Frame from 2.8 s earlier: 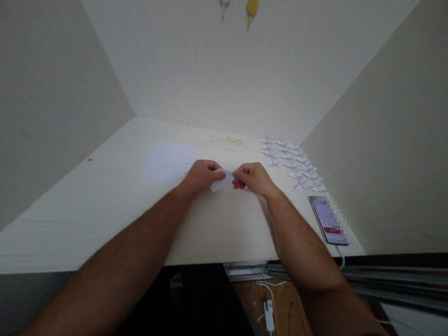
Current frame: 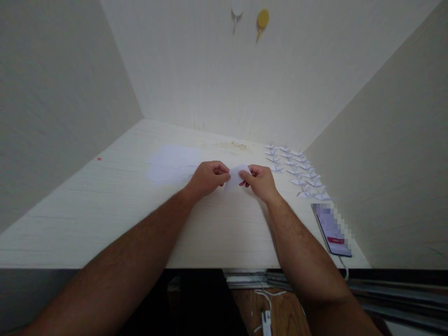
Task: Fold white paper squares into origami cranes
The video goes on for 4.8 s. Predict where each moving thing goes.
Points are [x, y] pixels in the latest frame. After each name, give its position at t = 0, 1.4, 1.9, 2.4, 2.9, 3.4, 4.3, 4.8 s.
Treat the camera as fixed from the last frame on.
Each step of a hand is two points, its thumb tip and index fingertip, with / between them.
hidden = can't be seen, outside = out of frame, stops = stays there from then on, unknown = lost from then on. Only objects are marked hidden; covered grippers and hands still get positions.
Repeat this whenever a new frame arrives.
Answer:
folded white paper square: [236, 176] [229, 183] [230, 182] [230, 182] [229, 187] [230, 184] [229, 191] [228, 185]
left hand: [230, 176]/[229, 176] [226, 174]/[224, 177] [232, 175]/[229, 179] [231, 175]/[228, 179] [234, 179]/[229, 182] [232, 177]/[228, 180] [232, 182]/[229, 188] [229, 174]/[226, 181]
right hand: [239, 171]/[239, 175] [238, 179]/[234, 178] [237, 179]/[235, 176] [235, 182]/[235, 173] [232, 179]/[239, 182] [236, 179]/[240, 182] [236, 181]/[237, 188] [232, 177]/[238, 191]

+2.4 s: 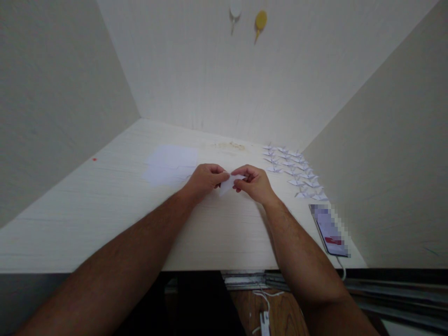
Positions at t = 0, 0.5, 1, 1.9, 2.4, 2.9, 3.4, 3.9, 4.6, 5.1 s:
folded white paper square: [228, 183] [227, 188] [228, 185] [228, 192] [226, 186] [225, 182] [226, 177] [230, 173] [237, 173] [238, 171]
left hand: [229, 176]/[226, 180] [232, 179]/[227, 183] [231, 178]/[226, 181] [230, 183]/[227, 189] [227, 175]/[225, 182] [229, 173]/[223, 177] [228, 169]/[227, 173] [229, 171]/[228, 174] [239, 185]/[236, 172] [238, 181]/[235, 171]
right hand: [233, 183]/[233, 174] [230, 180]/[238, 183] [234, 180]/[238, 183] [234, 182]/[236, 189] [230, 178]/[237, 192] [231, 175]/[237, 194] [235, 172]/[240, 189] [239, 169]/[245, 187] [233, 178]/[238, 178] [234, 176]/[240, 177]

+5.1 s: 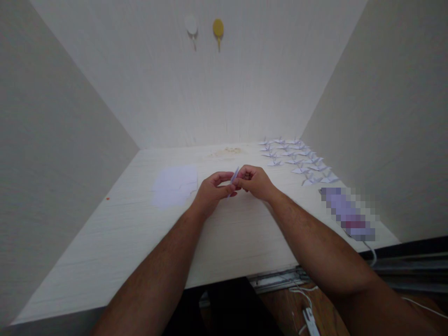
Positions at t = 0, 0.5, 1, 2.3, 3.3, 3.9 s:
left hand: [237, 186]/[233, 176] [237, 186]/[233, 175] [232, 181]/[231, 176] [234, 182]/[230, 179] [226, 176]/[220, 175] [231, 178]/[227, 177]

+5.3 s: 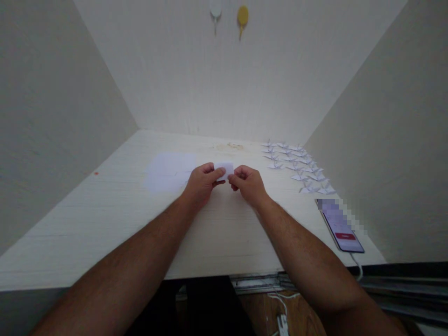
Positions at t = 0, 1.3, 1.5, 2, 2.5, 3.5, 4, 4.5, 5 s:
folded white paper square: [225, 171] [228, 177] [227, 175] [227, 177] [230, 180] [230, 179] [224, 179] stops
left hand: [226, 169]/[223, 172] [231, 176]/[227, 180] [232, 175]/[228, 179] [233, 177]/[229, 180] [231, 175]/[227, 178] [225, 173]/[225, 175] [226, 173]/[224, 172] [227, 178]/[223, 169] [226, 182]/[225, 172]

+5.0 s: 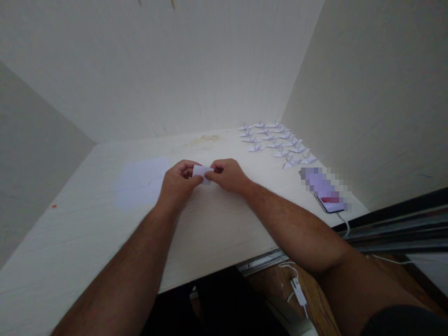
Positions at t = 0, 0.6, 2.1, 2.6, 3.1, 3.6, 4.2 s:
left hand: [204, 178]/[201, 168] [203, 173]/[197, 170] [205, 170]/[204, 174] [204, 169]/[203, 173] [207, 171]/[206, 170] [203, 168]/[201, 172] [201, 167]/[200, 171]
right hand: [206, 174]/[211, 177] [206, 171]/[214, 169] [208, 166]/[213, 166] stops

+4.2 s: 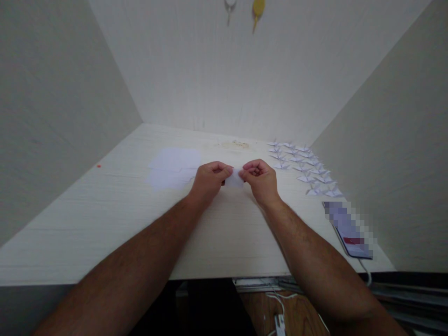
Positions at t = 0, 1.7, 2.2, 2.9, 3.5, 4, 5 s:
right hand: [239, 171]/[245, 169] [228, 177]/[234, 179] [225, 180]/[229, 184] [240, 169]/[241, 168] [244, 169]/[241, 170] [240, 172]/[244, 168] [239, 172]/[237, 168]

